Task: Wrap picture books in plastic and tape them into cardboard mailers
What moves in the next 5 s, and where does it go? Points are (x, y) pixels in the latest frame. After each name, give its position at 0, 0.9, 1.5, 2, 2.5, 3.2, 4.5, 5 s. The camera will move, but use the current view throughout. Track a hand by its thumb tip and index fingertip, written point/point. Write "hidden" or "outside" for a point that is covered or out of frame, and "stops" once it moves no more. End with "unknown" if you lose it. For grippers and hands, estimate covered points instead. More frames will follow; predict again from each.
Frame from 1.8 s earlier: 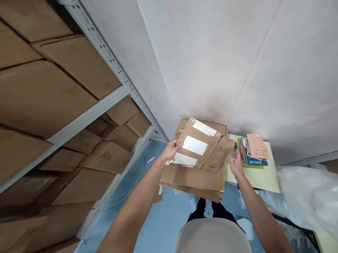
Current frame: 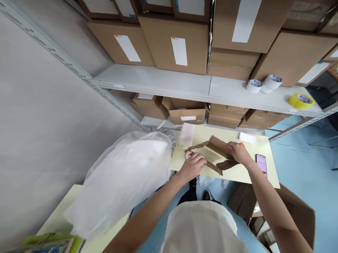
small cardboard box with white labels: (212, 155) (220, 145) (215, 150) (214, 144) (213, 148) (217, 151) (216, 154) (215, 157)
blue and orange tape dispenser: (241, 145) (241, 145) (241, 145) (241, 145) (241, 145) (241, 145) (238, 139) (221, 147)
left hand: (204, 162)/(206, 165) (207, 147)/(207, 143) (205, 161)/(205, 152) (200, 153)/(200, 152) (200, 149)/(194, 141) (205, 153)/(202, 145) (214, 165)/(214, 146) (213, 166)/(214, 151)
right hand: (230, 146)/(227, 149) (233, 150)/(237, 141) (229, 152)/(227, 146) (229, 154)/(225, 149) (227, 151)/(228, 140) (228, 157)/(228, 151) (244, 144)/(242, 142) (226, 144)/(226, 149)

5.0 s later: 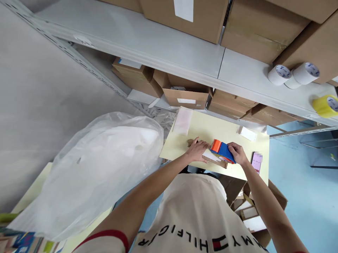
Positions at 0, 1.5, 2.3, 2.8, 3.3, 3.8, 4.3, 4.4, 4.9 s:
small cardboard box with white labels: (211, 155) (215, 157) (216, 158) (216, 158) (218, 158) (216, 154) (209, 150) stops
blue and orange tape dispenser: (223, 151) (218, 155) (217, 156) (218, 156) (223, 155) (244, 157) (240, 153) (241, 153) (245, 157)
left hand: (208, 164)/(211, 147) (192, 144)/(189, 146) (197, 151)/(196, 150) (203, 162)/(201, 150) (205, 163)/(210, 145) (198, 158)/(205, 143) (216, 167)/(219, 145) (215, 167)/(218, 145) (217, 167)/(224, 154)
right hand: (228, 145)/(226, 149) (224, 151)/(222, 150) (223, 151)/(221, 152) (224, 150)/(221, 151) (225, 151)/(223, 150) (245, 156)/(242, 155) (234, 154)/(230, 153) (234, 156)/(230, 154) (239, 161)/(240, 159)

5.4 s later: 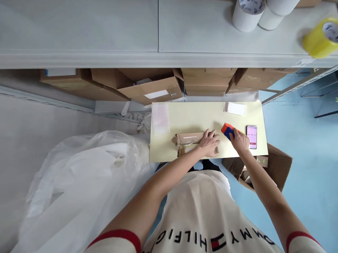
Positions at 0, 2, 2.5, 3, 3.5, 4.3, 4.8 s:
small cardboard box with white labels: (196, 143) (195, 136) (195, 139) (195, 139) (196, 136) (198, 132) (199, 132)
blue and orange tape dispenser: (229, 131) (234, 138) stops
left hand: (216, 152)/(217, 144) (184, 145)/(183, 138) (178, 138)/(178, 132) (189, 150)/(185, 132) (186, 143)/(182, 130) (191, 147)/(179, 126) (163, 127)/(156, 124)
right hand: (230, 134)/(233, 131) (210, 145)/(212, 134) (215, 134)/(217, 128) (211, 145)/(212, 142) (211, 141)/(206, 125) (215, 137)/(219, 127) (207, 142)/(217, 128)

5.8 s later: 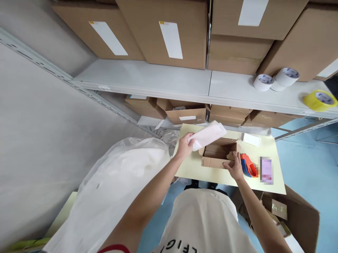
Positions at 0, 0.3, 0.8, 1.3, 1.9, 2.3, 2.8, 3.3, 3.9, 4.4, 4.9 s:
blue and orange tape dispenser: (249, 166) (249, 166) (249, 166) (249, 166) (249, 166) (249, 166) (249, 166) (247, 161) (228, 155) (231, 155) (231, 156)
pale pink plastic-wrapped packet: (208, 136) (220, 145) (222, 152) (219, 149) (219, 149) hidden hidden hidden hidden hidden hidden
left hand: (193, 139)/(194, 136) (206, 144)/(210, 142) (211, 150)/(215, 146) (205, 170)/(199, 147) (204, 153)/(203, 145) (206, 153)/(203, 149) (212, 163)/(215, 151) (213, 164)/(215, 152) (212, 168)/(215, 156) (220, 150)/(221, 152) (220, 151)/(220, 153)
right hand: (224, 161)/(232, 152) (224, 161)/(231, 151) (225, 161)/(232, 151) (236, 156)/(241, 145) (235, 154)/(234, 146) (232, 154)/(230, 145) (232, 159)/(230, 150) (245, 168)/(249, 166) (233, 148)/(240, 155) (235, 148)/(242, 155) (235, 149)/(242, 156)

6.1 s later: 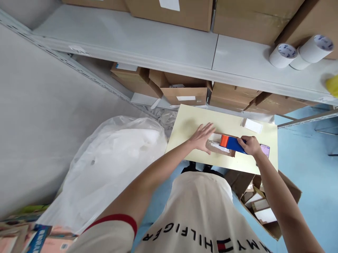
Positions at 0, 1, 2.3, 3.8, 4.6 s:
small cardboard box with white labels: (218, 144) (215, 144) (216, 143) (205, 143) (205, 143)
blue and orange tape dispenser: (232, 143) (246, 148) (252, 149) (244, 149) (238, 161)
left hand: (210, 151)/(213, 130) (231, 157)/(234, 138) (208, 150)/(202, 134) (242, 138)/(240, 136) (235, 151)/(232, 149)
right hand: (237, 138)/(242, 146) (249, 144)/(251, 151) (237, 157)/(244, 147) (243, 156)/(241, 157) (239, 166)/(231, 171)

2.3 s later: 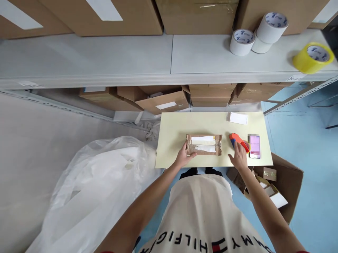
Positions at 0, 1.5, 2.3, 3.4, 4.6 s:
small cardboard box with white labels: (204, 145) (192, 146) (192, 146) (192, 147) (200, 138)
blue and orange tape dispenser: (239, 143) (230, 147) (224, 160) (207, 165) (217, 146)
left hand: (196, 153)/(187, 139) (227, 134)/(227, 132) (224, 148)/(220, 147) (192, 154)/(200, 152) (210, 133)/(213, 122)
right hand: (228, 154)/(233, 141) (233, 152)/(232, 153) (230, 162)/(223, 169) (213, 162)/(206, 170) (218, 155)/(220, 141)

